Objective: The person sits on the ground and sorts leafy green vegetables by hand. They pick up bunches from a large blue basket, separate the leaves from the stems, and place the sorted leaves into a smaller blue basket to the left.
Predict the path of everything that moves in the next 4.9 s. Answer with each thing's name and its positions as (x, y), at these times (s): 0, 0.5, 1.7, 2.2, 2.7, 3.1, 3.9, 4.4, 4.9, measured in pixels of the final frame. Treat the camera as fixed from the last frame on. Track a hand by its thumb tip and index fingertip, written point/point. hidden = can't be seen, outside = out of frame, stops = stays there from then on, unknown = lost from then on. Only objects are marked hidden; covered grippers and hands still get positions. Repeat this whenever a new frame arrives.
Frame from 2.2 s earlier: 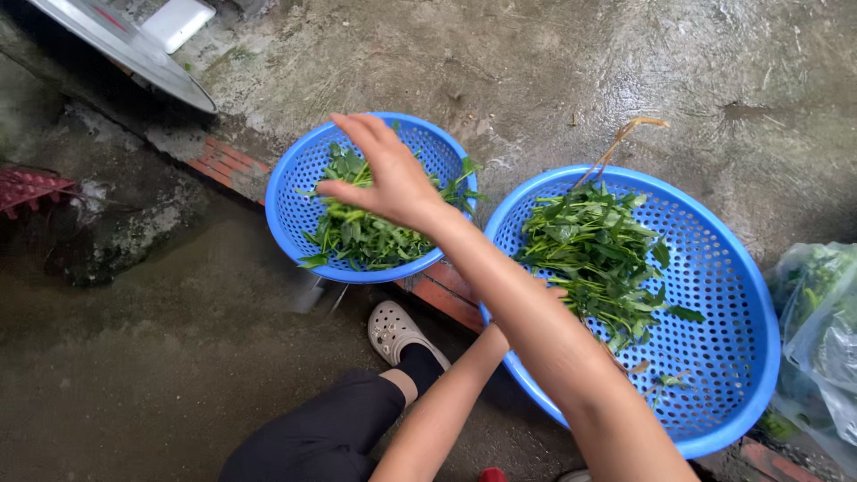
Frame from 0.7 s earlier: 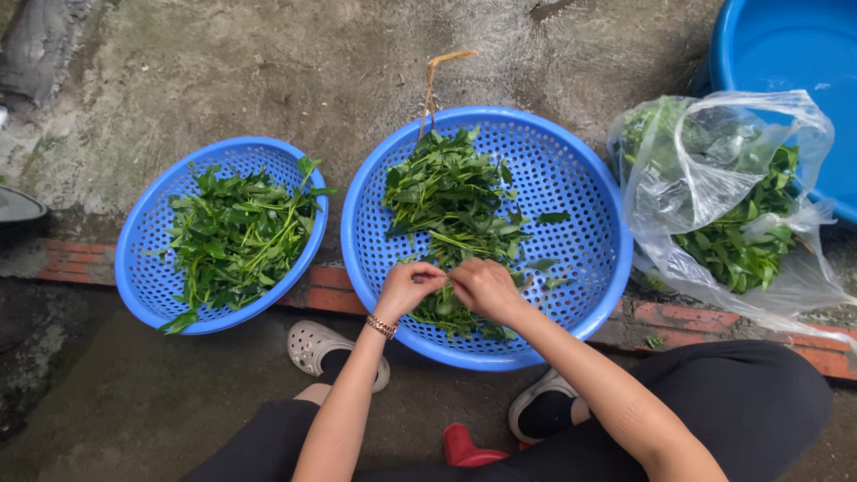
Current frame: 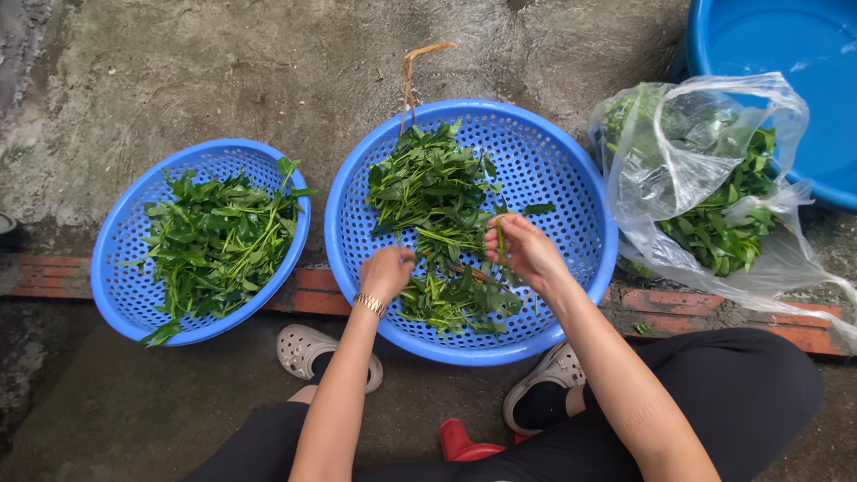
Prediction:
bunch of leafy green stems: (501, 261) (495, 265) (518, 285) (513, 268) (529, 258) (513, 255) (514, 280) (567, 269) (527, 247)
left hand: (411, 263)/(412, 253) (439, 262)/(435, 257) (442, 302)/(443, 302) (419, 262)/(407, 265) (401, 235)/(397, 238) (427, 264)/(430, 269) (413, 314)/(412, 295) (425, 236)/(421, 233) (447, 272)/(444, 264)
right hand: (501, 219)/(492, 224) (477, 243)/(470, 236) (454, 302)/(448, 297) (496, 232)/(489, 241) (513, 216)/(511, 224) (468, 273)/(451, 253) (496, 245)/(489, 253) (543, 223)/(535, 237) (487, 277)/(467, 250)

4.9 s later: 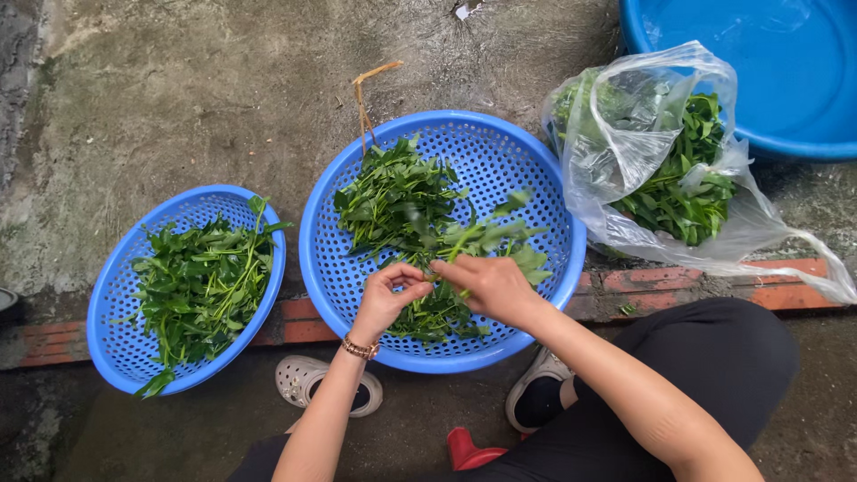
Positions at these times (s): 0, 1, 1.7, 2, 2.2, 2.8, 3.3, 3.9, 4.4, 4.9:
bunch of leafy green stems: (498, 252) (540, 252) (514, 270) (489, 291) (511, 283) (525, 271) (531, 260) (513, 287) (521, 300) (539, 262)
left hand: (426, 287)/(423, 280) (426, 244)/(423, 242) (444, 275)/(447, 273) (438, 291)/(441, 286) (414, 305)/(392, 314) (414, 271)/(407, 267) (439, 282)/(432, 274) (453, 306)/(446, 302) (416, 319)/(405, 319) (405, 269)/(398, 268)
right hand: (461, 289)/(436, 265) (524, 204)/(523, 214) (459, 277)/(455, 267) (472, 244)/(465, 243) (489, 243)/(486, 242) (501, 224)/(500, 228) (478, 282)/(453, 261) (458, 307)/(455, 293) (484, 291)/(476, 288) (524, 213)/(523, 218)

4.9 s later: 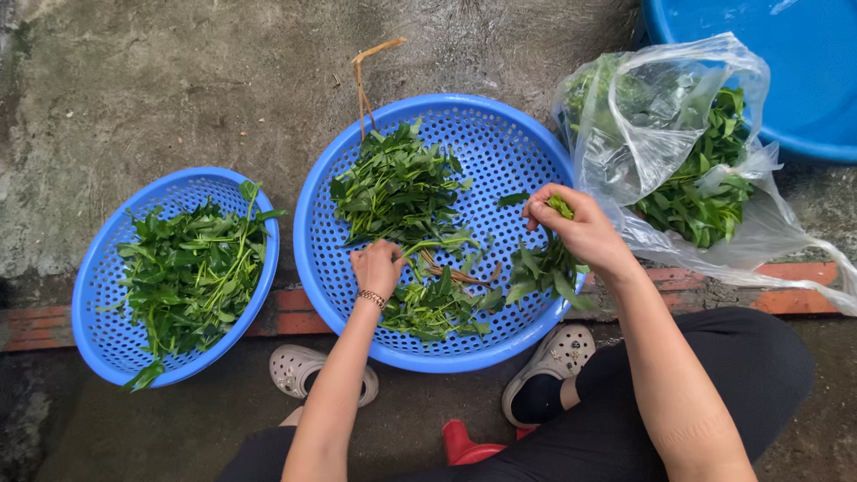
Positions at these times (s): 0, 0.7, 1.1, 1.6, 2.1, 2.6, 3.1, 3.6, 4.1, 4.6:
bunch of leafy green stems: (546, 261) (520, 268) (507, 282) (525, 271) (507, 286) (509, 286) (546, 261) (534, 265) (551, 275) (532, 261)
left hand: (405, 261)/(398, 260) (440, 291)/(437, 289) (429, 315)/(426, 314) (406, 263)/(397, 259) (422, 281)/(420, 276) (429, 282)/(420, 269) (442, 264)/(434, 252) (454, 272)/(453, 264) (466, 280)/(461, 278) (448, 274)/(443, 270)
right hand: (532, 209)/(530, 214) (454, 295)/(446, 283) (488, 229)/(481, 224) (512, 213)/(503, 214) (465, 263)/(464, 248) (462, 255)/(459, 244) (490, 252)/(483, 238) (512, 218)/(504, 216) (506, 240)/(507, 231) (464, 283)/(455, 268)

